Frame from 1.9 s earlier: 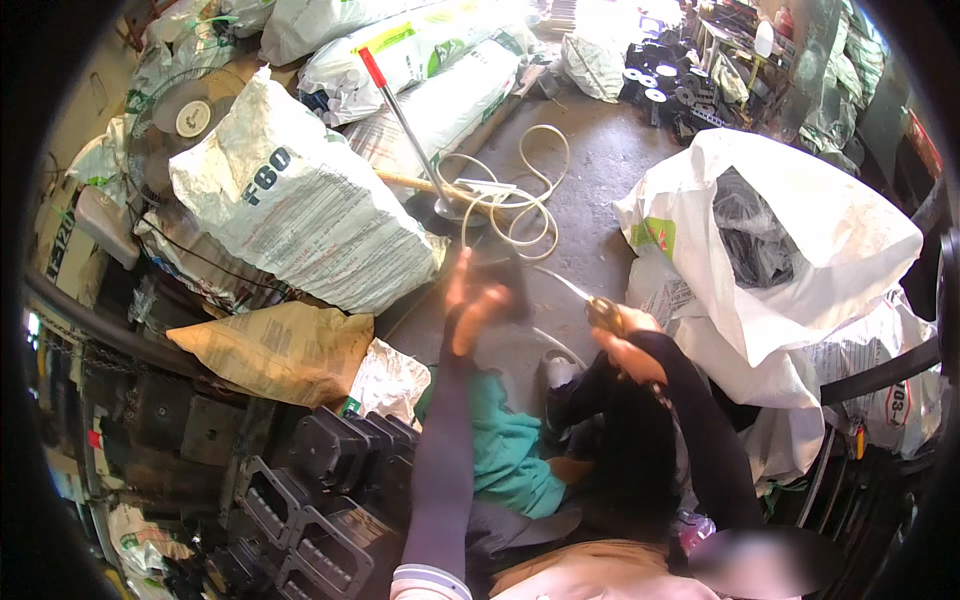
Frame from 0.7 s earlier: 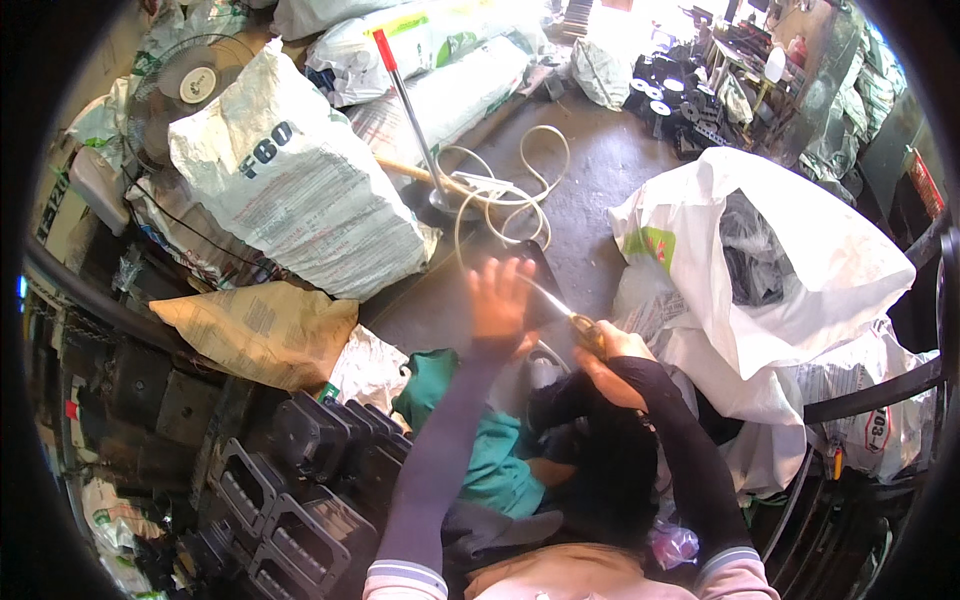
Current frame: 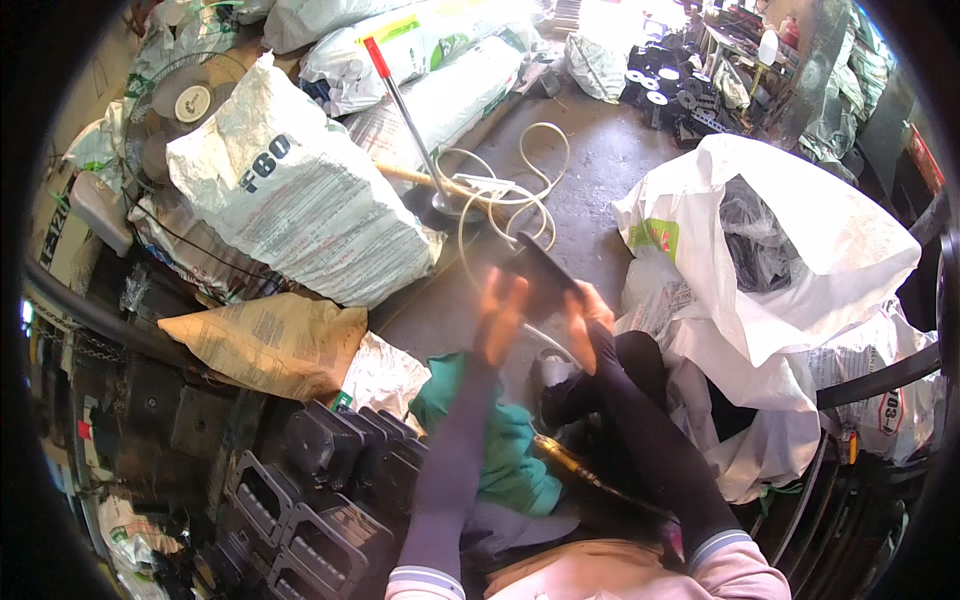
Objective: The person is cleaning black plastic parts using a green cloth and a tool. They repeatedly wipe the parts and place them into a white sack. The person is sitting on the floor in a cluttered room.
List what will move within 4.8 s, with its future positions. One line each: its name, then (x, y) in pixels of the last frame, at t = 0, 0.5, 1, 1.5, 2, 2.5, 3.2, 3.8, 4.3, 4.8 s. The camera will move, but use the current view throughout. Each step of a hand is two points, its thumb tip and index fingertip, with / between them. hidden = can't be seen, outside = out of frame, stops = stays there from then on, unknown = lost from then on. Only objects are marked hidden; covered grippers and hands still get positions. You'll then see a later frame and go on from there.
black plastic housing: (537, 277) (553, 305) (489, 269) (459, 267) (460, 277) (460, 274) (464, 282) (483, 259) (476, 269) (486, 276)
brass air blow gun with hose: (558, 454) (558, 454) (547, 447) (562, 310) (543, 375) (566, 329) (574, 349) (615, 289) (582, 351) (571, 349)
left hand: (516, 281)/(497, 275) (540, 301)/(536, 275) (503, 284)/(470, 266) (485, 279)/(442, 272) (439, 277)/(440, 271) (455, 277)/(450, 267) (437, 281)/(445, 270) (475, 288)/(465, 252) (510, 294)/(480, 262) (502, 315)/(504, 275)
right hand: (567, 294)/(566, 285) (599, 262)/(588, 261) (549, 452)/(552, 447) (559, 337)/(575, 324) (547, 382)/(564, 365) (555, 363)/(567, 345) (565, 377)/(573, 360) (596, 312)/(597, 291) (578, 377)/(592, 359) (571, 366)/(586, 352)

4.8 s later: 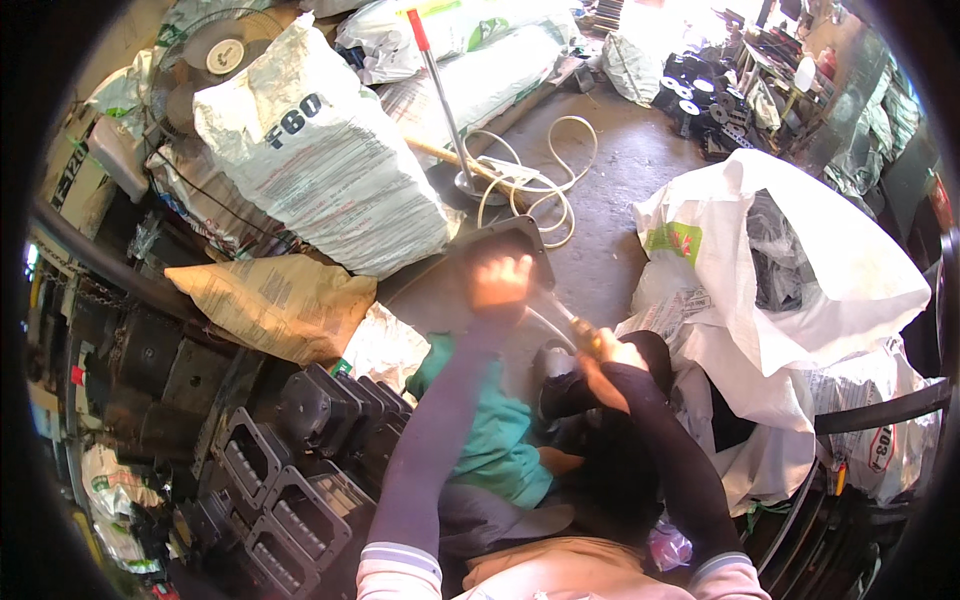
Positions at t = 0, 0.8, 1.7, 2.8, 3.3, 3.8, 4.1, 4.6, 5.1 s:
black plastic housing: (504, 258) (514, 270) (539, 276) (493, 274) (495, 277) (491, 255) (491, 250) (519, 265) (477, 274)
brass air blow gun with hose: (585, 337) (582, 356) (578, 309) (582, 358) (558, 341) (581, 313) (580, 316) (597, 326) (559, 393)
left hand: (515, 299)/(522, 258) (521, 308)/(532, 270) (541, 314)/(555, 282) (510, 259)/(496, 262) (480, 251)/(498, 254) (453, 257)/(471, 250) (443, 247)/(474, 232) (516, 267)/(511, 246) (423, 265)/(450, 256)
right hand: (580, 357)/(596, 345) (578, 371)/(593, 361) (573, 323)/(590, 312) (576, 378)/(594, 364) (555, 358)/(573, 347) (568, 326)/(568, 331) (568, 327)/(575, 311) (594, 344)/(605, 330) (561, 411)/(571, 387)

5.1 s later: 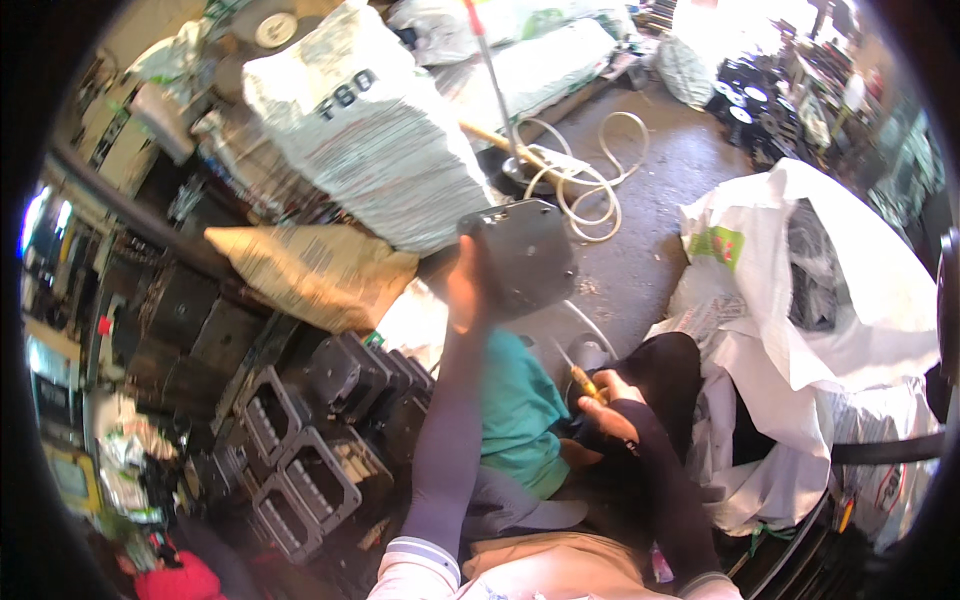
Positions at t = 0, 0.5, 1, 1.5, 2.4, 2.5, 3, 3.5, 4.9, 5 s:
black plastic housing: (519, 258) (457, 406) outside (344, 574) hidden hidden hidden hidden hidden hidden
brass air blow gun with hose: (586, 385) (583, 442) stops
left hand: (466, 243)/(493, 237) (433, 422)/(442, 386) outside/(393, 596) (371, 589)/(352, 571) (365, 560)/(355, 541) (364, 560)/(354, 541) (408, 568)/(396, 558) outside (598, 402)/(597, 395) (597, 391)/(594, 385)
right hand: (586, 404)/(600, 382) (591, 304)/(592, 301) (587, 313)/(587, 305) (593, 317)/(596, 310) (594, 324)/(597, 315) (593, 325)/(596, 316) (590, 330)/(593, 317) (577, 336)/(586, 320) (605, 297)/(611, 293) (617, 291)/(622, 285)

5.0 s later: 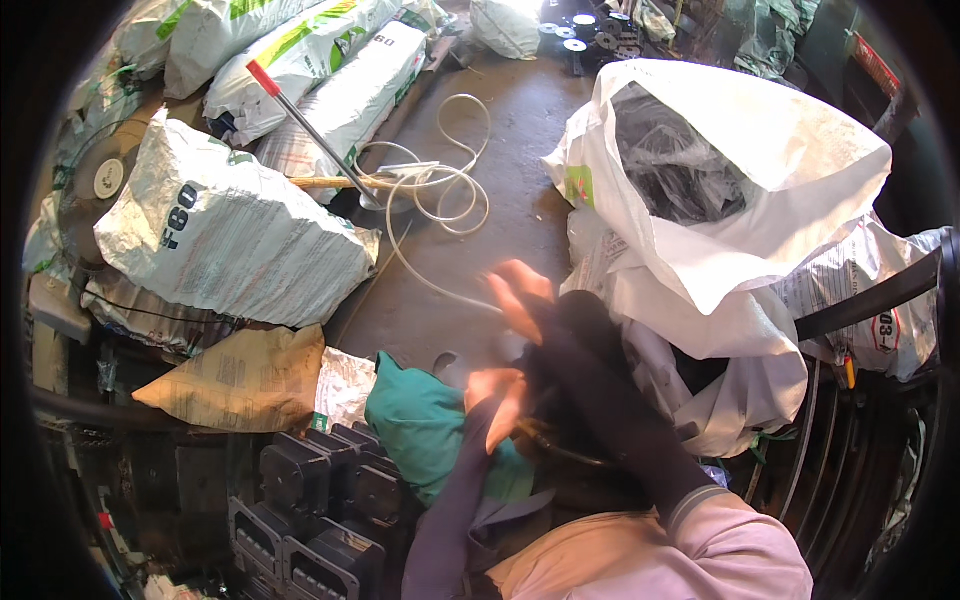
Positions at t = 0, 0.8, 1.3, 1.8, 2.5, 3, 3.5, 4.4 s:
black plastic housing: hidden hidden hidden (662, 162) (498, 333) (392, 283) (393, 289) (392, 296)
clear plastic bag: hidden hidden hidden (663, 159) (508, 321) (492, 277) (538, 230) (553, 249)
left hand: (519, 386)/(515, 380) (567, 571)/(569, 548) outside (434, 480)/(413, 369) (437, 318)/(459, 312) (348, 301)/(364, 297) (347, 310)/(370, 298) (342, 321)/(367, 302)
right hand: (492, 282)/(496, 273) (719, 227)/(714, 201) (670, 173)/(670, 147) (708, 199)/(714, 153) (543, 338)/(505, 237) (506, 260)/(506, 240) (562, 214)/(570, 206) (577, 240)/(583, 237)

